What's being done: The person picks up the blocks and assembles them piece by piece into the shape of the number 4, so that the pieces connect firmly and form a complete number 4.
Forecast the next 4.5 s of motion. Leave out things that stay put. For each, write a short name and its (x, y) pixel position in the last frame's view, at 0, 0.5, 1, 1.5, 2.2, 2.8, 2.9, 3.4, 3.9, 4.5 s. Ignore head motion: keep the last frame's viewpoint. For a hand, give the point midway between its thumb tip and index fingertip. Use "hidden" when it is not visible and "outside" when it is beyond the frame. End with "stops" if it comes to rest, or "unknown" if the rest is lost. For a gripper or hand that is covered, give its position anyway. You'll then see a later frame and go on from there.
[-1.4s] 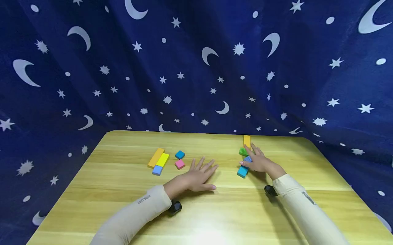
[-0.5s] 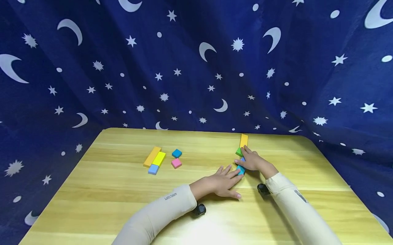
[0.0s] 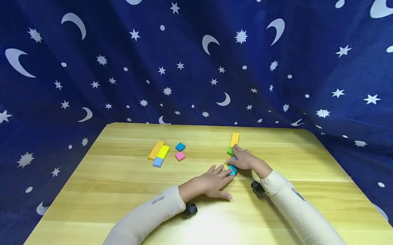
teal rectangular block: (232, 171) (212, 178) (207, 183) (207, 182) (207, 183) (206, 195) (205, 200) (207, 224) (207, 222) (209, 211)
light blue rectangular block: (235, 161) (216, 167) (214, 174) (215, 173) (214, 172) (213, 173) (213, 173) (212, 184) (210, 198) (207, 190)
green rectangular block: (232, 152) (210, 157) (202, 162) (199, 158) (195, 155) stops
long orange block: (235, 140) (212, 144) (205, 148) (203, 146) (202, 142) stops
right hand: (235, 154) (212, 159) (205, 162) (205, 161) (216, 161) (215, 174) (214, 175) (214, 186) (212, 198) (209, 189)

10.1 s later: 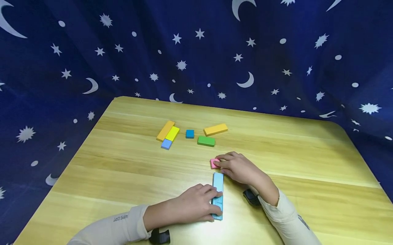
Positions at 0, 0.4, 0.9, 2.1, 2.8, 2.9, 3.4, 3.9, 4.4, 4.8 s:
green rectangular block: (206, 141) (206, 141) (206, 141) (206, 141) (206, 141) (206, 141) (207, 142) (219, 149) (233, 162) (236, 169)
right hand: (223, 169) (227, 172) (226, 174) (227, 172) (222, 151) (220, 149) (216, 149) (228, 156) (242, 166) (247, 174)

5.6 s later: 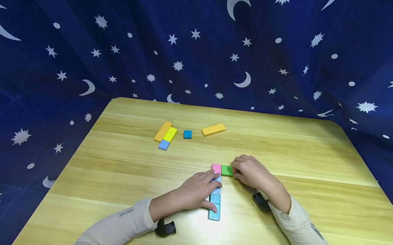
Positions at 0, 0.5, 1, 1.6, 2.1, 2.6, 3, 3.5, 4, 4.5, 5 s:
right hand: (240, 178) (240, 178) (240, 179) (240, 179) (239, 179) (239, 179) (239, 179) (238, 179) (236, 166) (221, 129) (213, 138)

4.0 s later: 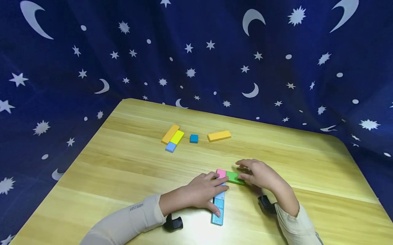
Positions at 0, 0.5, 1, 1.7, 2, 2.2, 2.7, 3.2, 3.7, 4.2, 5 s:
long orange block: (219, 136) (219, 136) (219, 138) (219, 145) (220, 150) (220, 153) (219, 156) (222, 157) stops
right hand: (242, 172) (229, 134) (220, 143) (225, 155) (228, 161) (227, 165) (225, 164) (229, 163) stops

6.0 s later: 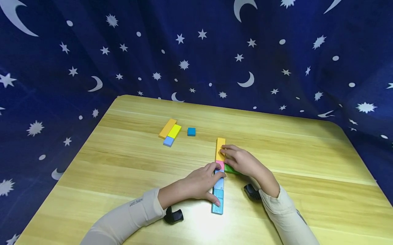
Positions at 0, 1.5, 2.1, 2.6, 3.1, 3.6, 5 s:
left hand: (228, 192) (221, 197) (222, 197) (222, 197) (221, 196) (220, 194) unknown
right hand: (227, 157) (227, 174) unknown

